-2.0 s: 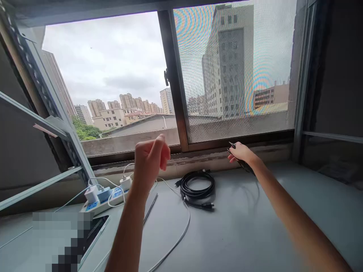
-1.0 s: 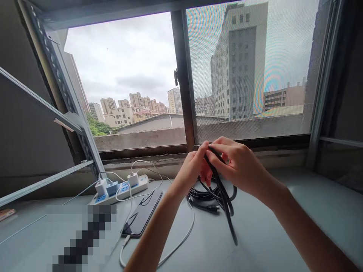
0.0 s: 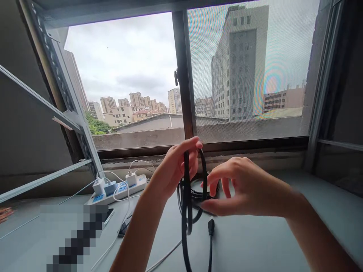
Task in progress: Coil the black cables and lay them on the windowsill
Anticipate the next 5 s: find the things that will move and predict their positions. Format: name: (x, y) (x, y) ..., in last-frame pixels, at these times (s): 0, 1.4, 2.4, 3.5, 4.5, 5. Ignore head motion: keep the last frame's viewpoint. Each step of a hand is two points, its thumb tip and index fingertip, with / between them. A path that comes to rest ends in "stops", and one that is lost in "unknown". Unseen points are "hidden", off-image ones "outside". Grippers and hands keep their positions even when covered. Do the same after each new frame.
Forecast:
black cable: (192, 198) (191, 186) (204, 195) (201, 194) (189, 184) (194, 176)
left hand: (200, 138)/(203, 151) (193, 134)/(197, 145) (206, 146)/(213, 161) (205, 146)/(216, 155) (179, 156)/(196, 143) (173, 134)/(182, 140)
right hand: (200, 207)/(210, 201) (208, 162)/(202, 151) (202, 168)/(196, 180) (206, 155)/(207, 171) (218, 139)/(207, 148) (235, 128)/(224, 124)

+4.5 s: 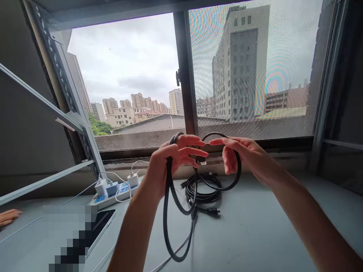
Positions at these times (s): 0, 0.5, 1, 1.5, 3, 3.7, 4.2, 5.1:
black cable: (193, 185) (197, 178) (194, 178) (204, 199) (190, 150) (187, 156) (193, 168) (202, 201)
left hand: (182, 157)/(199, 144) (175, 135)/(185, 141) (164, 126)/(164, 141) (206, 133)/(210, 156) (106, 130)/(109, 134) (125, 129)/(124, 134) (132, 128)/(133, 130) (174, 131)/(180, 138)
right hand: (221, 139)/(210, 149) (239, 128)/(227, 124) (234, 134)/(224, 127) (197, 192)/(205, 180) (252, 121)/(247, 126) (248, 121)/(243, 124) (241, 126)/(234, 126) (215, 171)/(202, 172)

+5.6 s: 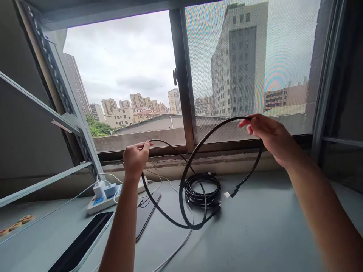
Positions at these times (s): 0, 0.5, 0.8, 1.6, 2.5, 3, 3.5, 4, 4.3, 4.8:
black cable: (199, 174) (208, 166) (211, 162) (234, 192) (244, 172) (242, 187) (210, 209) (218, 215) (218, 230) (217, 216)
left hand: (150, 142)/(153, 145) (178, 137)/(180, 148) (186, 136)/(186, 150) (197, 148)/(189, 152) (207, 186)/(206, 202) (203, 199)/(206, 191) (187, 205)/(188, 196) (194, 198)/(200, 199) (197, 207)/(197, 204) (194, 197)/(189, 214)
right hand: (250, 120)/(241, 126) (245, 118)/(240, 125) (246, 118)/(241, 124) (218, 151)/(200, 143) (273, 127)/(273, 98) (295, 174)/(302, 132) (225, 191)/(232, 177) (224, 192)/(223, 188) (224, 196)/(224, 195) (228, 199)/(224, 202)

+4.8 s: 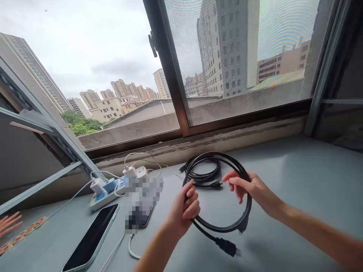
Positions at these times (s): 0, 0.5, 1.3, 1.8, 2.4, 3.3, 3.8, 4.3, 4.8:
black cable: (218, 195) (227, 221) (204, 189) (211, 181) (195, 176) (203, 182) (209, 186) (215, 196) (225, 210)
left hand: (192, 181)/(189, 198) (204, 189)/(199, 203) (182, 173)/(183, 183) (182, 182)/(189, 187) (166, 176)/(174, 177) (179, 177)/(184, 180) (185, 178)/(186, 192) (192, 179)/(190, 190) (204, 186)/(200, 192)
right hand: (227, 179)/(224, 182) (227, 183)/(219, 171) (218, 191)/(217, 192) (231, 181)/(227, 183) (227, 184)/(224, 183) (226, 199)/(219, 193) (224, 180)/(219, 180) (237, 166)/(214, 178) (228, 175)/(223, 176)

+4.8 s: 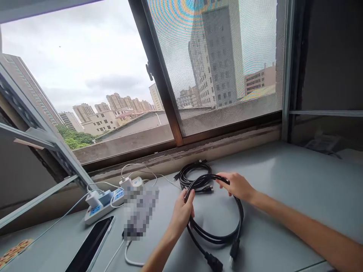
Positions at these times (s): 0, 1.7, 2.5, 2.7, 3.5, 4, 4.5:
black cable: (216, 212) (208, 182) (194, 177) (194, 176) (194, 178) (194, 177) (197, 176)
left hand: (196, 190)/(194, 197) (197, 191)/(196, 195) (189, 190)/(180, 185) (181, 189)/(176, 180) (193, 196)/(194, 188) (189, 194)/(189, 182) (174, 197)/(174, 198)
right hand: (217, 179)/(214, 181) (220, 171)/(216, 165) (207, 173)/(206, 169) (207, 173)/(209, 167) (200, 177)/(195, 166) (212, 172)/(209, 161) (217, 176)/(215, 175)

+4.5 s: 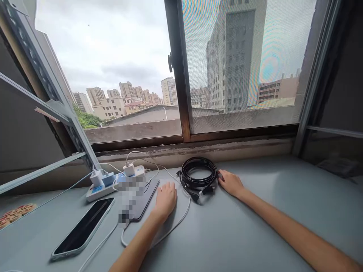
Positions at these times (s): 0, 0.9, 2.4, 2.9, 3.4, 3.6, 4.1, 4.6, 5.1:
black cable: (199, 174) (199, 174) (231, 171) (238, 168) (238, 168) (239, 168) (238, 160) (236, 144) (251, 139)
black coiled cable: (198, 179) (198, 179) (228, 176) (237, 173) stops
left hand: (174, 190)/(174, 191) (184, 189)/(181, 192) (179, 192)/(179, 197) (179, 192)/(179, 196) (179, 192)/(179, 196) (179, 192)/(179, 196) (179, 192)/(179, 196) (179, 192)/(179, 197) (185, 178)/(185, 180)
right hand: (219, 178)/(218, 176) (222, 176)/(218, 163) (236, 158)/(239, 158) (244, 157)/(246, 156) (238, 150)/(241, 147) (244, 157)/(248, 156) unknown

